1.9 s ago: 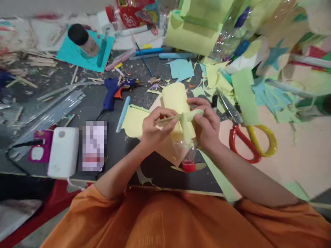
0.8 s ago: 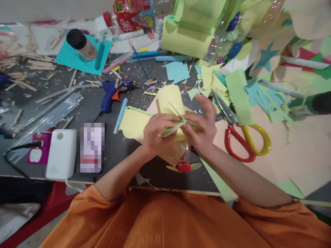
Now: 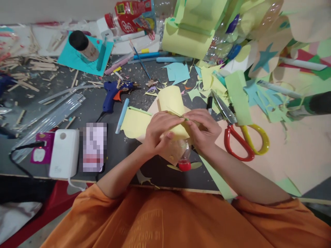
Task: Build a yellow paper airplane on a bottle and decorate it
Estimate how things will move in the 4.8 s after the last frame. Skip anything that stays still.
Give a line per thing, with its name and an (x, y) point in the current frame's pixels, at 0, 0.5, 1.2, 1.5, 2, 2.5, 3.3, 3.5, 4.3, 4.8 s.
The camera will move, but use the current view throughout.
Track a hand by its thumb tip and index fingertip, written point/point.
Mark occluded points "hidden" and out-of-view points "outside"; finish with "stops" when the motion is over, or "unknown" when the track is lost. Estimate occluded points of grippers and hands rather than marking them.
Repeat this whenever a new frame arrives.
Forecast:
light green paper tail piece: (183, 118) (179, 130) (182, 119) (171, 112) (182, 120) (172, 146) (166, 140) (166, 144) stops
blue hot glue gun with orange trigger: (115, 91) (115, 91) (115, 91) (115, 91) (115, 91) (114, 90) (105, 75) (112, 86) (137, 91) (137, 92)
left hand: (174, 136)/(189, 124) (185, 134)/(180, 131) (176, 122)/(170, 131) (168, 112)/(164, 120) (179, 121)/(174, 127) (112, 98)/(105, 94) (114, 87)/(103, 89) (125, 99)/(118, 99) (149, 95)/(139, 112) (150, 98)/(138, 110)
right hand: (185, 121)/(182, 121) (180, 129)/(177, 131) (178, 126)/(177, 126) (181, 125)/(176, 114) (178, 125)/(177, 124) (172, 141)/(166, 137) (167, 134)/(164, 135) (168, 141)/(163, 141) stops

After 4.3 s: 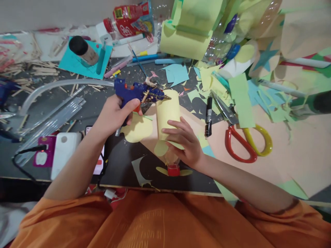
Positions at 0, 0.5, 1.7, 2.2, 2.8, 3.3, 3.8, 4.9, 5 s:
light green paper tail piece: (165, 147) (165, 147) (163, 147) (163, 147) (163, 147) (163, 147) (164, 146) (203, 99) (199, 107)
blue hot glue gun with orange trigger: (135, 94) (134, 95) (121, 96) (136, 98) (129, 99) (126, 100) (112, 94) (113, 98) (113, 98)
left hand: (147, 98)/(138, 114) (148, 100)/(136, 113) (135, 101)/(124, 119) (142, 107)/(135, 119) (135, 109)/(125, 116) (134, 109)/(124, 120) (118, 100)/(113, 99) (169, 126)/(172, 126) (168, 126)/(170, 120)
right hand: (167, 143)/(164, 143) (166, 143)/(162, 143) (166, 143)/(163, 143) (166, 144)/(162, 144) (166, 142)/(164, 143) (167, 143)/(163, 143) (166, 144)/(162, 142) (197, 98)/(203, 113) (194, 108)/(197, 113)

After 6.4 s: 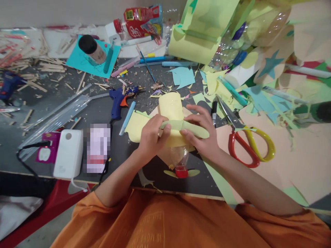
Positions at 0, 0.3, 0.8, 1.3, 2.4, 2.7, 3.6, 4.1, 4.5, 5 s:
light green paper tail piece: (182, 127) (181, 124) (176, 112) (172, 102) (174, 99) (173, 99) (177, 100) (181, 97) stops
plastic bottle wrapped in yellow paper: (175, 134) (175, 134) (175, 134) (175, 134) (175, 130) (175, 130) (179, 130) (180, 129) (177, 129) (177, 129)
left hand: (169, 123)/(167, 130) (166, 123)/(165, 128) (163, 111)/(158, 117) (163, 103)/(157, 107) (162, 103)/(155, 109) (161, 104)/(155, 110) (170, 105)/(164, 109) (168, 111)/(175, 102) (169, 110)/(176, 104) (171, 110)/(177, 106)
right hand: (181, 130)/(182, 121) (184, 123)/(183, 122) (183, 107)/(184, 107) (183, 95)/(182, 97) (182, 98)/(185, 95) (182, 98)/(184, 95) (192, 99)/(186, 100) (187, 102)/(184, 98) (187, 107)/(178, 103) (184, 107)/(182, 99)

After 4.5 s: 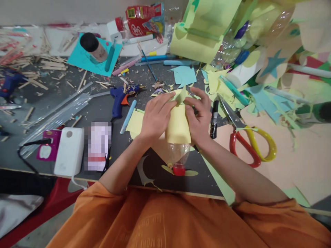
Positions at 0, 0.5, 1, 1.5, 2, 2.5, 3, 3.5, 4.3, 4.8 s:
left hand: (170, 109)/(177, 103) (172, 109)/(178, 104) (173, 99)/(175, 97) (175, 98)/(177, 96) (176, 97)/(177, 97) (176, 98)/(178, 98) (176, 99)/(178, 97) (177, 98)/(173, 97) (174, 98)/(176, 98) (175, 102)/(176, 101)
right hand: (188, 105)/(179, 102) (185, 105)/(183, 98) (181, 98)/(181, 98) (180, 98)/(181, 98) (179, 98)/(181, 97) (180, 96)/(181, 95) (178, 99)/(179, 96) (182, 96)/(185, 92) (180, 100)/(180, 97) (178, 101)/(181, 98)

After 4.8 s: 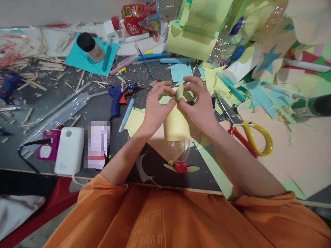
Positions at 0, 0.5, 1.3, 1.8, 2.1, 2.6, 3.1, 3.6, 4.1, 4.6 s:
left hand: (172, 100)/(173, 98) (172, 97)/(173, 96) (170, 97)/(172, 97) (164, 87)/(160, 84) (177, 95)/(168, 90) (173, 96)/(166, 91) (172, 95)/(165, 92) (175, 93)/(166, 89) (174, 100)/(167, 88) (175, 93)/(168, 88)
right hand: (175, 99)/(177, 96) (177, 99)/(177, 96) (180, 98)/(180, 96) (185, 87)/(190, 90) (179, 91)/(188, 94) (179, 92)/(185, 89) (178, 94)/(182, 90) (178, 93)/(182, 86) (178, 103)/(179, 85) (177, 93)/(182, 84)

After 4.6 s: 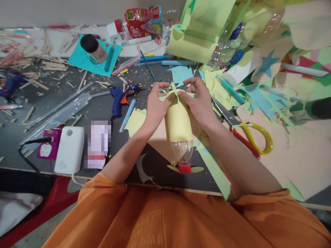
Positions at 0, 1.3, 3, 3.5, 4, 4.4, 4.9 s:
left hand: (176, 95)/(169, 89) (179, 102)/(170, 87) (175, 97)/(170, 89) (172, 97)/(171, 89) (172, 98)/(171, 91) (173, 96)/(169, 88) (168, 96)/(166, 86)
right hand: (178, 94)/(183, 86) (178, 103)/(181, 83) (177, 92)/(183, 85) (179, 95)/(184, 84) (176, 96)/(184, 84) (177, 95)/(182, 86) (180, 95)/(183, 85)

